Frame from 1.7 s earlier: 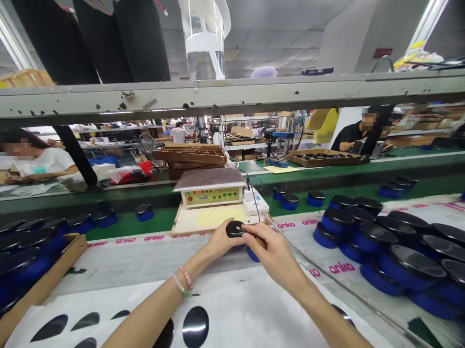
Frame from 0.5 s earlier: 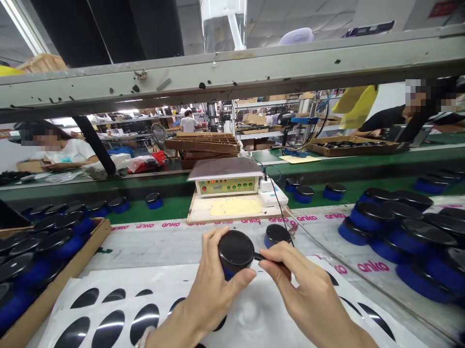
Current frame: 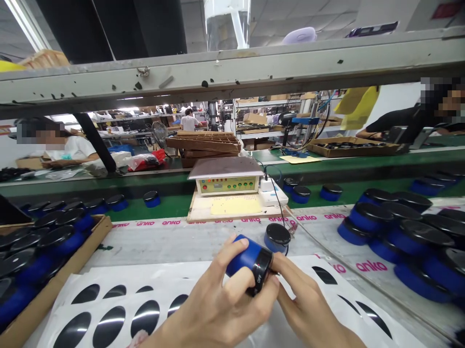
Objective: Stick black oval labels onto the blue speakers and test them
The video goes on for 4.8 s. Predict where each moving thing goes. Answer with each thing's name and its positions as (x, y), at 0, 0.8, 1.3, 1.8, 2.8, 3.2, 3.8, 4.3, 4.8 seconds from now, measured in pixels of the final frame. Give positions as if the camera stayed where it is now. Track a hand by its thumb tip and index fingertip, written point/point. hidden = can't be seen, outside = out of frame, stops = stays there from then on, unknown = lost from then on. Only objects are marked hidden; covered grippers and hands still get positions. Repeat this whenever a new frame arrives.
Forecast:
blue speaker with black top: (249, 264) (204, 231) stops
blue speaker with black top: (277, 239) (277, 239) (284, 230) (273, 257) (265, 268) (275, 275) (255, 246) (228, 227) (228, 227)
blue speaker with black top: (300, 194) (300, 194) (300, 194) (300, 194) (300, 194) (300, 194) (300, 194) (294, 190) (268, 236)
black test cable with plug: (274, 272) (306, 240) (316, 259) (288, 273) (288, 284) (300, 266) (278, 265) (301, 204) (306, 216)
left hand: (254, 279)/(276, 280) (211, 235)/(211, 213) (288, 223)/(283, 220) (258, 234)/(270, 236) (289, 305)/(258, 236) (288, 304)/(309, 318) (253, 254)/(257, 220) (235, 229)/(233, 210) (249, 205)/(271, 215)
right hand: (269, 272)/(260, 275) (305, 249)/(298, 244) (316, 260)/(306, 260) (290, 274)/(285, 282) (286, 284)/(285, 299) (292, 288)/(287, 295) (286, 269)/(284, 280) (287, 188)/(290, 184) (289, 227)/(296, 238)

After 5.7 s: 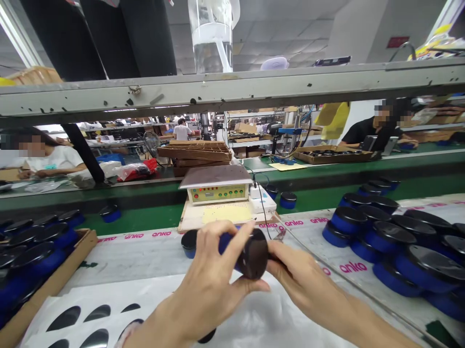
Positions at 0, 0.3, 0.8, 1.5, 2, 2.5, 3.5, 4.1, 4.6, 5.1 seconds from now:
blue speaker with black top: (246, 251) (251, 262) (258, 268) (238, 235) hidden hidden (235, 231) stops
blue speaker with black top: (288, 200) (288, 200) (288, 200) (291, 191) (242, 232) (242, 244) (259, 262) (264, 232) (256, 234) (256, 234)
blue speaker with black top: (272, 192) (272, 192) (272, 192) (272, 192) (272, 192) (272, 192) (272, 192) (272, 192) (277, 182) (256, 243)
black test cable with plug: (270, 254) (278, 268) (281, 277) (295, 192) (271, 237) (267, 245) (286, 270) (305, 178) (282, 182) (298, 215)
left hand: (263, 279)/(251, 228) (259, 281)/(285, 285) (265, 287)/(266, 243) (247, 234)/(243, 213) (225, 211)/(246, 214) (252, 253)/(234, 216) (261, 284)/(282, 280) (267, 247)/(265, 218) (250, 224)/(251, 218) (236, 213)/(271, 224)
right hand: (266, 258)/(258, 263) (273, 271)/(269, 282) (275, 284)/(274, 295) (283, 194)/(288, 192) (275, 238)/(279, 257) (270, 246)/(280, 267) (282, 279)/(278, 294) (300, 178)/(301, 183) (274, 180)/(277, 178) (282, 227)/(288, 237)

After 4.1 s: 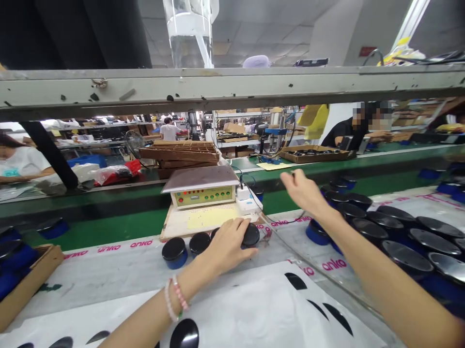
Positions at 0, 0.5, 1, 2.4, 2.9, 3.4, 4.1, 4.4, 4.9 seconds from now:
blue speaker with black top: (257, 195) (262, 183) (236, 255) (234, 279) (211, 287) (202, 260) (197, 259) stops
blue speaker with black top: (331, 219) (331, 219) (331, 219) (331, 219) (331, 219) (330, 221) (235, 282) (217, 278) (208, 299)
black test cable with plug: (289, 179) (268, 182) (279, 222) (266, 290) (250, 292) (313, 225) (303, 262) (244, 301) (251, 289)
left hand: (253, 252)/(251, 222) (233, 230)/(235, 223) (216, 221)/(253, 232) (234, 300)/(262, 315) (215, 302)/(219, 259) (206, 267)/(210, 241) (223, 240)/(248, 245) (200, 239)/(229, 242) (193, 260)/(228, 256)
right hand: (284, 179)/(286, 184) (260, 181)/(263, 178) (262, 237)/(269, 246) (266, 291)/(257, 309) (259, 296)/(260, 305) (301, 220)/(309, 222) (261, 289)/(265, 262) (258, 312)/(263, 326) (258, 301)/(266, 321)

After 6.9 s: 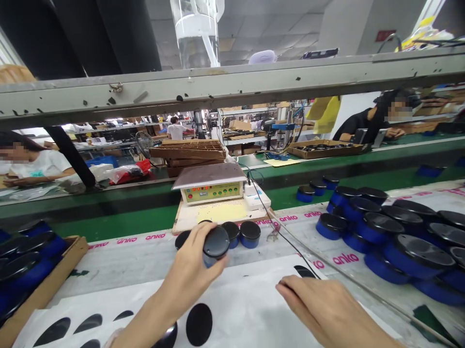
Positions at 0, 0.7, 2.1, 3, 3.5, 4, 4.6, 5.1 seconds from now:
blue speaker with black top: (216, 246) (240, 246) hidden hidden (239, 249) stops
blue speaker with black top: (331, 225) (332, 227) (232, 270) (248, 283) (227, 247) (261, 243) stops
blue speaker with black top: (305, 194) (305, 194) (305, 194) (305, 194) (305, 194) (305, 194) (292, 202) (312, 240)
blue speaker with black top: (318, 187) (318, 187) (318, 187) (318, 187) (318, 187) (318, 187) (304, 194) (305, 205)
black test cable with plug: (281, 284) (317, 227) (267, 274) (280, 294) (299, 288) hidden hidden hidden
left hand: (228, 261)/(226, 229) (248, 253)/(250, 234) (246, 288)/(225, 235) (248, 293)/(278, 308) (238, 261)/(241, 219) (259, 254)/(268, 229) (203, 245)/(210, 241) (195, 251)/(190, 230)
right hand: (280, 282)/(283, 294) (317, 217)/(323, 211) (278, 293)/(296, 318) (282, 292)/(261, 294) (297, 297)/(290, 299) (285, 227)/(279, 220) (287, 198)/(287, 192) (297, 232)/(284, 220)

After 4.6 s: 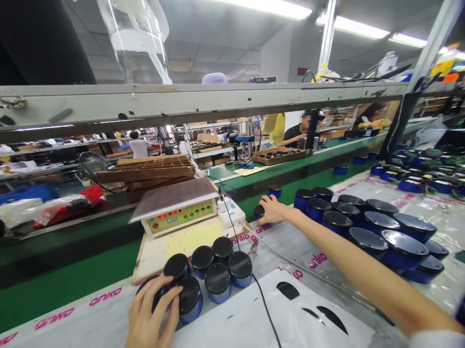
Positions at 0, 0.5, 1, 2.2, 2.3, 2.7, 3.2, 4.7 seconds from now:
blue speaker with black top: (150, 291) (143, 302) (109, 314) (63, 332) (37, 346) (37, 346) (72, 329) (48, 345)
blue speaker with black top: (177, 268) (177, 268) hidden (152, 281) (141, 286) (120, 306) (138, 287) (102, 315)
blue speaker with black top: (262, 215) (292, 248) (295, 243) stops
blue speaker with black top: (272, 204) (281, 213) (291, 223) stops
left hand: (171, 295)/(179, 286) (160, 308)/(153, 276) (136, 307)/(108, 283) (102, 314)/(95, 291) (120, 309)/(105, 284) (132, 312)/(99, 285) (103, 323)/(92, 289) (239, 250)/(230, 227)
right hand: (258, 209)/(257, 203) (272, 246)/(258, 234) (130, 305)/(122, 278) (145, 292)/(137, 285) (137, 295)/(121, 290) (114, 302)/(100, 295) (116, 296)/(120, 278) outside

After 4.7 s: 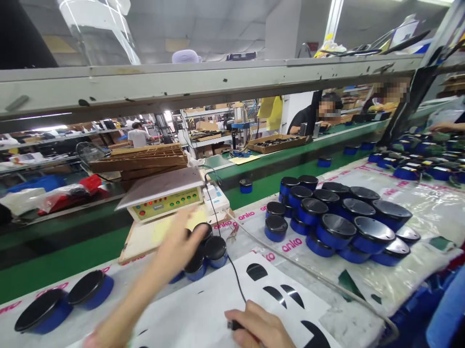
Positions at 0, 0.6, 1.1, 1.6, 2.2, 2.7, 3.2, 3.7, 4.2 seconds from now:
blue speaker with black top: (275, 228) (223, 242) (152, 237) (170, 278) (176, 289) (173, 304) (174, 305) (156, 255) hidden
blue speaker with black top: (246, 186) (246, 186) (246, 186) (246, 186) (246, 186) (246, 186) (246, 186) (229, 189) (202, 199)
black test cable with plug: (234, 325) (233, 292) (232, 264) (167, 293) (195, 291) (192, 303) (184, 316) (234, 183) (217, 180)
left hand: (210, 234)/(205, 214) (218, 233)/(228, 224) (127, 227)/(150, 222) (137, 256)/(169, 257) (179, 333)/(163, 261) (168, 340)/(141, 326) (157, 339)/(166, 267) (153, 270)/(157, 240) (137, 232)/(156, 219)

